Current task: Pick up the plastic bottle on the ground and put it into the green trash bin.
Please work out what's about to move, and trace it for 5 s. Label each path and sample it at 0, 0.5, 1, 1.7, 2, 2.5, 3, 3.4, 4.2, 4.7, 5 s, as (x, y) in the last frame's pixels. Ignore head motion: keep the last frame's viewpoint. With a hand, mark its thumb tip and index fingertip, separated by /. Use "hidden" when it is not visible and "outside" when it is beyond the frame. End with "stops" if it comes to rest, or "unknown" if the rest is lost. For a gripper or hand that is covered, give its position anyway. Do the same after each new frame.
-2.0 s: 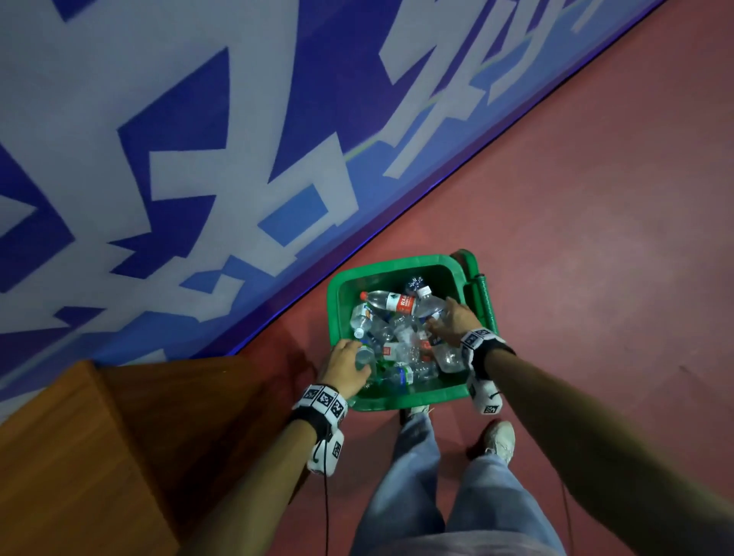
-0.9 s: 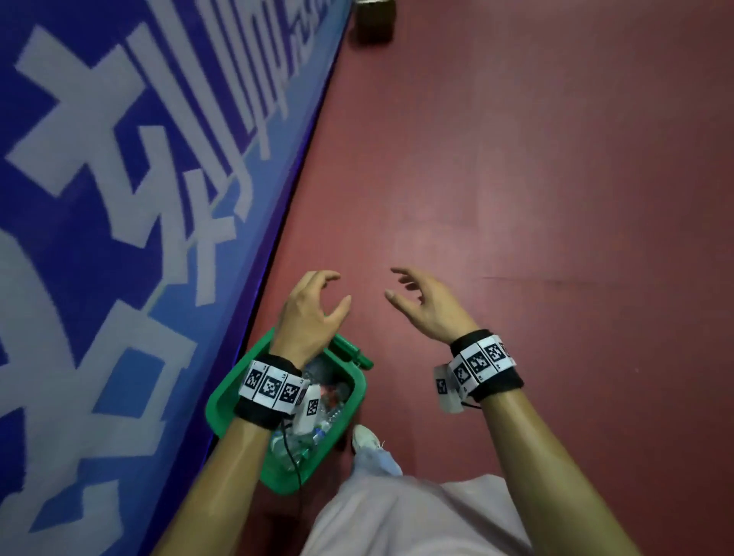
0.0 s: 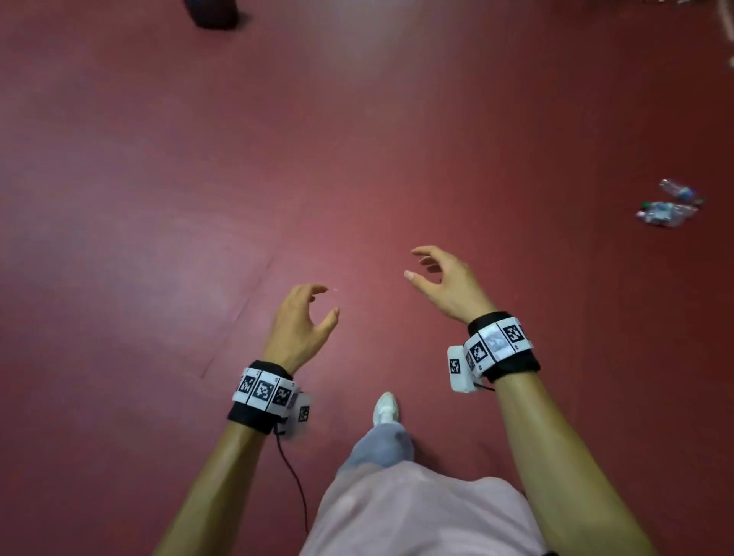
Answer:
clear bottle with green cap and blue-green label: (680, 191) (680, 191) (680, 191) (680, 191) (680, 191) (680, 191) (680, 191) (680, 191) (716, 168) outside outside
clear bottle with white cap and white label: (658, 218) (658, 218) (658, 218) (658, 218) (658, 218) (658, 218) (658, 218) (658, 218) (690, 210) (714, 204) outside
left hand: (336, 311)/(325, 291) (501, 192)/(500, 177) (592, 100)/(588, 90) (718, 42)/(718, 37) outside outside outside outside unknown
right hand: (406, 275)/(412, 256) (575, 184)/(588, 175) (700, 73)/(711, 71) outside outside outside outside outside unknown

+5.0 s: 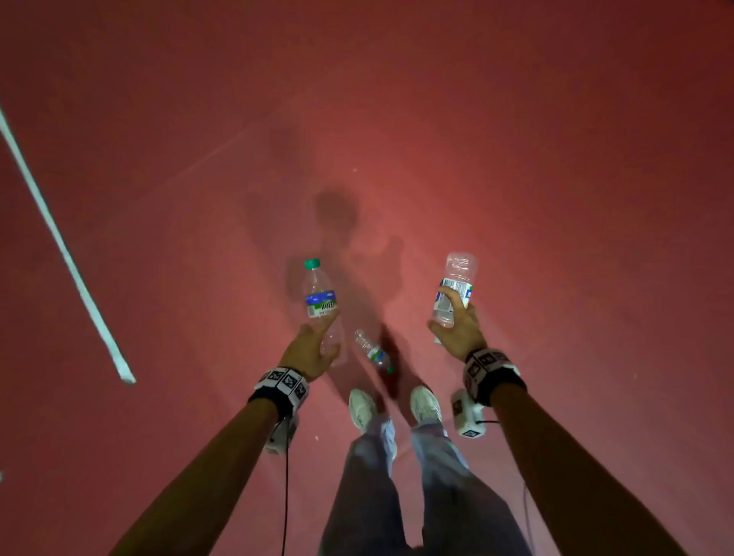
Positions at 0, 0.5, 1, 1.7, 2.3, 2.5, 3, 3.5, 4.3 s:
clear bottle with green cap and blue-green label: (323, 308) (621, 212) outside outside outside outside outside outside hidden
clear bottle with white cap and white label: (454, 292) outside outside outside outside outside outside outside hidden
left hand: (341, 345)/(339, 309) (660, 301)/(695, 219) outside outside outside outside outside outside outside
right hand: (428, 326)/(434, 292) outside outside outside outside outside outside outside outside

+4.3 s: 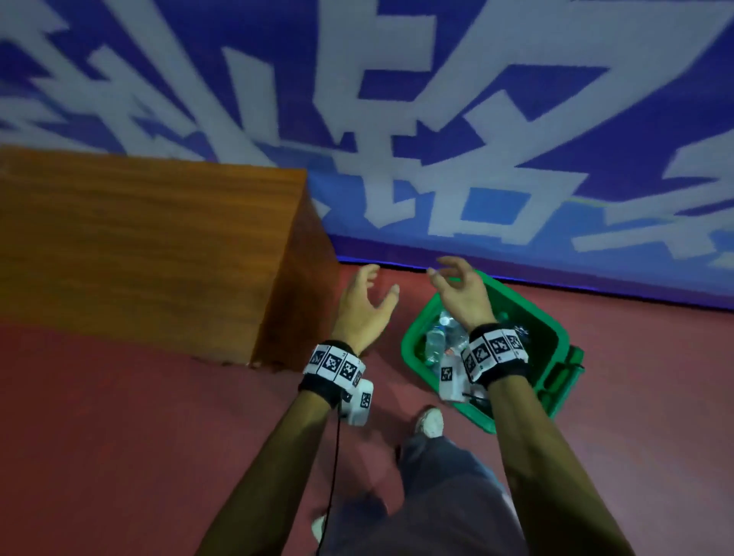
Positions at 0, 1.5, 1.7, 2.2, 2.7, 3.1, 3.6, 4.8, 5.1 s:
right hand: (426, 273)/(434, 267) outside outside unknown

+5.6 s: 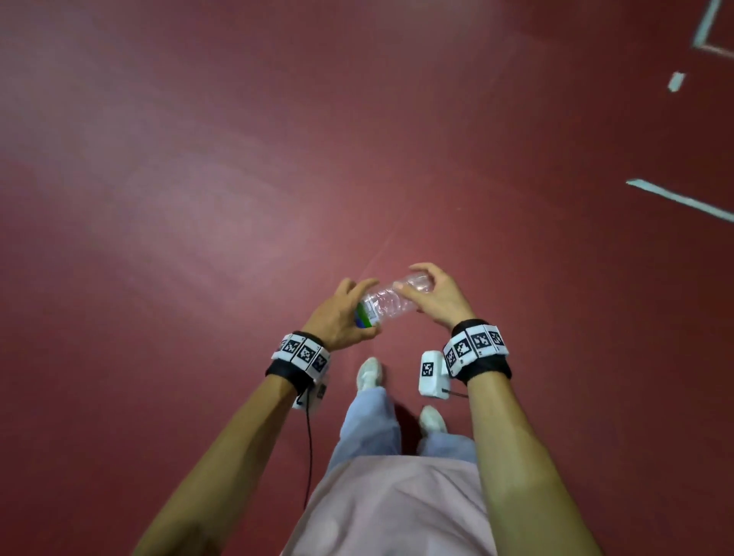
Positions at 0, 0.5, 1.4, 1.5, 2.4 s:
clear bottle with green cap and blue-green label: (384, 303) outside outside outside outside
left hand: (380, 331)/(376, 281) (6, 525)/outside outside outside outside
right hand: (392, 284)/(405, 270) outside/(0, 415) outside outside outside

